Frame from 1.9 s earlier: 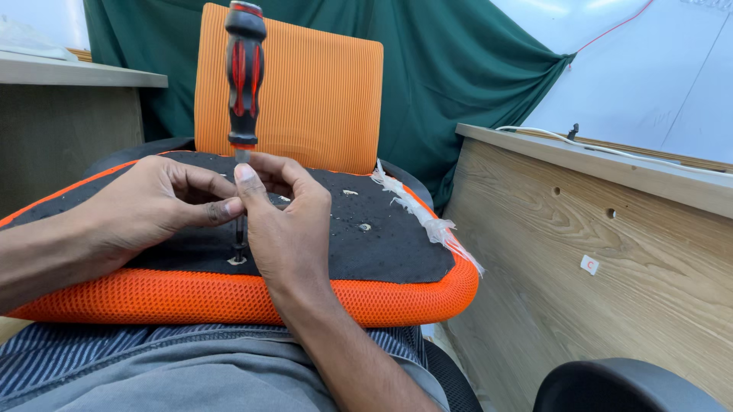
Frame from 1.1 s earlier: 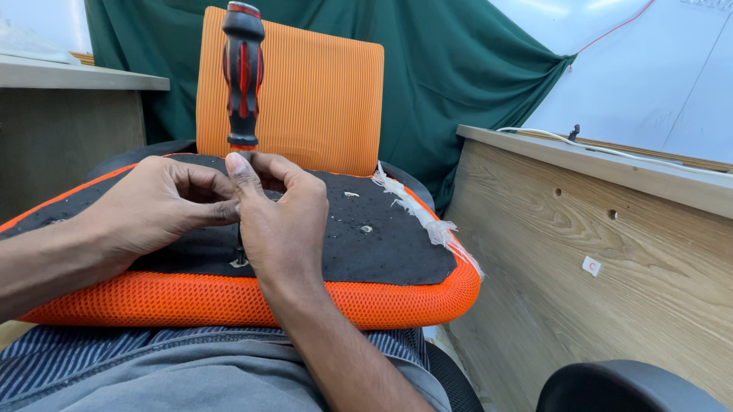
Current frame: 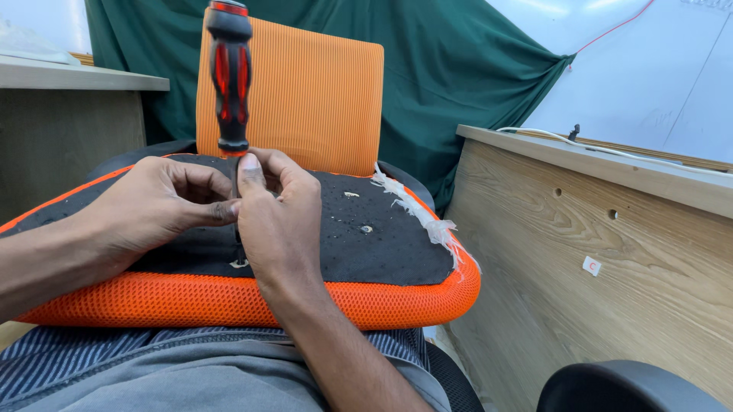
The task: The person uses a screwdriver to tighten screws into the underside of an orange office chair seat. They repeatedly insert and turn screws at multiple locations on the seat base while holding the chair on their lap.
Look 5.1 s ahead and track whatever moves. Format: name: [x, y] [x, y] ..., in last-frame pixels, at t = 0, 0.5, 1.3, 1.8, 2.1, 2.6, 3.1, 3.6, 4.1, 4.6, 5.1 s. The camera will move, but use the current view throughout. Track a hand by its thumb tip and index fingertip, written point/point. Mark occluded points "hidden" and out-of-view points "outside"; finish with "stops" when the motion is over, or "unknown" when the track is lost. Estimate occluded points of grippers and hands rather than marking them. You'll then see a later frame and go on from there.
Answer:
black and red screwdriver: [233, 135] [232, 152] [369, 168] [371, 170] [371, 170] [364, 171] [263, 165] [252, 150] [290, 171] [252, 169] [242, 168]
left hand: [245, 208]/[247, 211] [237, 216]/[238, 220] [229, 229]/[231, 216] [195, 193]/[190, 199] [141, 179]/[119, 200] [122, 158]/[112, 183] [189, 204]/[163, 106] [207, 173]/[209, 147] [206, 191]/[208, 180] [208, 228]/[207, 219] [206, 231]/[204, 219]
right hand: [249, 157]/[228, 157] [213, 165]/[229, 145] [351, 163]/[365, 165] [355, 162]/[363, 174] [355, 161]/[363, 171] [349, 159]/[355, 172] [264, 178]/[265, 158] [274, 164]/[290, 165] [258, 181]/[263, 202] [232, 200]/[249, 205] [222, 198]/[245, 194]

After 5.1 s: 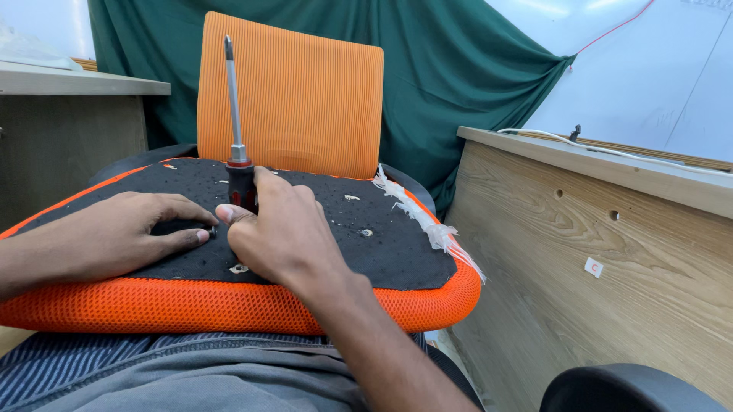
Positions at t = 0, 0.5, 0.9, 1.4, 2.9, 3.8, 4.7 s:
black and red screwdriver: [240, 175] [236, 175] [229, 175] [236, 175] [309, 179] [265, 178] [236, 173]
left hand: [205, 238]/[203, 226] [207, 236]/[205, 221] [206, 236]/[206, 223] [206, 236]/[204, 223] [281, 167]/[285, 165] [196, 154]/[174, 193] [168, 194]/[144, 218]
right hand: [220, 207]/[244, 202] [222, 211]/[240, 201] [218, 213]/[240, 217] [223, 212]/[241, 213] [330, 167]/[299, 172] [238, 196]/[259, 213] [212, 203]/[229, 205]

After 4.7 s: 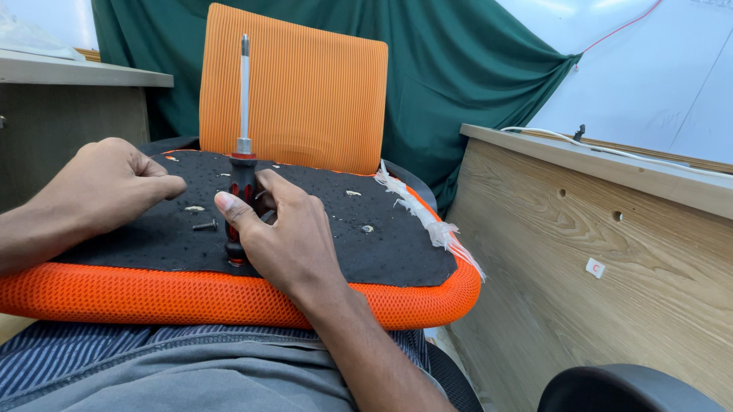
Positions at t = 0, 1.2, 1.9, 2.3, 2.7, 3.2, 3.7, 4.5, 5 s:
black and red screwdriver: [243, 167] [247, 171] [280, 172] [229, 204] [200, 119] [238, 147] [242, 152] [238, 156] [252, 159]
left hand: [174, 188]/[150, 212] [176, 188]/[156, 214] [191, 189]/[177, 193] [208, 214]/[233, 184] [213, 147]/[220, 132] [230, 157]/[262, 160] [246, 175]/[269, 165] [226, 151]/[270, 158] [218, 140]/[274, 167]
right hand: [219, 196]/[235, 199] [228, 203]/[245, 198] [259, 175]/[258, 204] [236, 191]/[245, 218] [238, 191]/[233, 177] [225, 214]/[223, 215] [240, 219]/[240, 214] [233, 229]/[241, 224] [232, 233]/[248, 235]

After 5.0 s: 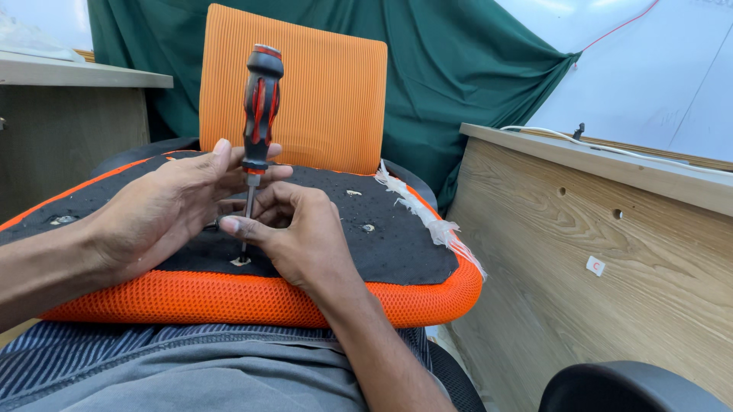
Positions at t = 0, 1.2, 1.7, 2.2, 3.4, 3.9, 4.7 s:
left hand: [223, 136]/[277, 164] [224, 145]/[263, 171] [227, 149]/[264, 172] [227, 150]/[266, 175] [229, 153]/[263, 178] [234, 156]/[265, 175] [225, 157]/[255, 179]
right hand: [235, 229]/[251, 231] [236, 211]/[232, 207] [237, 215]/[240, 211] [237, 218]/[247, 220] [235, 206]/[237, 207] [235, 207]/[249, 206] [234, 212]/[251, 212]

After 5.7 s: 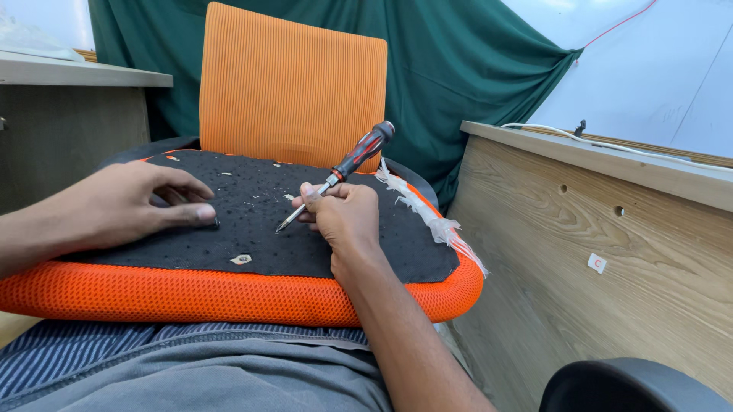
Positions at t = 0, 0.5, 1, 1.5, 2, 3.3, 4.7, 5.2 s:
black and red screwdriver: [342, 171] [345, 171] [344, 173] [409, 153] [407, 162] [269, 124] [53, 104] [66, 107]
small black screw: [210, 222] [215, 217] [235, 231] [228, 222] stops
left hand: [207, 217]/[197, 204] [224, 223]/[236, 199] [240, 241]/[249, 229] [234, 221]/[240, 215] [353, 234]/[364, 215] [205, 180]/[205, 177] [2, 213]/[8, 213] [6, 212]/[15, 209]
right hand: [302, 185]/[302, 196] [304, 186]/[302, 197] [304, 188]/[302, 199] [376, 175]/[378, 182] [378, 185]/[386, 191] [228, 150]/[237, 161] [21, 149]/[65, 157] [27, 149]/[72, 155]

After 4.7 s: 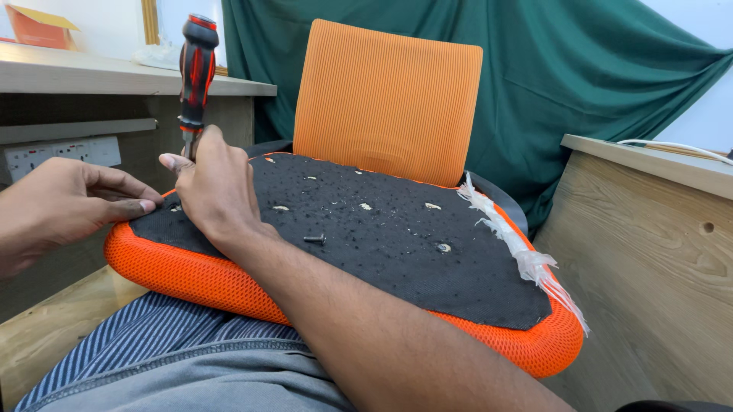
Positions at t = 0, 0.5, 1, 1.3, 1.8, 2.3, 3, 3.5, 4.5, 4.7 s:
black and red screwdriver: [191, 118] [200, 121] [189, 120] [193, 118] [176, 116] [186, 114] [181, 116] [195, 119] [184, 113] [197, 116]
left hand: [149, 207]/[153, 207] [151, 206]/[158, 204] [149, 207]/[153, 202] [172, 189]/[181, 190] [180, 184]/[186, 173] [188, 188]/[185, 175] [189, 190]/[185, 186] [177, 188]/[174, 185] [180, 174]/[188, 173] [186, 177]/[188, 181]
right hand: [165, 156]/[195, 164] [169, 157]/[200, 162] [156, 158]/[193, 164] [162, 159]/[197, 169] [154, 100]/[190, 109] [168, 103]/[183, 128] [177, 108]/[169, 102] [177, 113]/[187, 130] [158, 108]/[174, 114] [157, 102]/[179, 120]

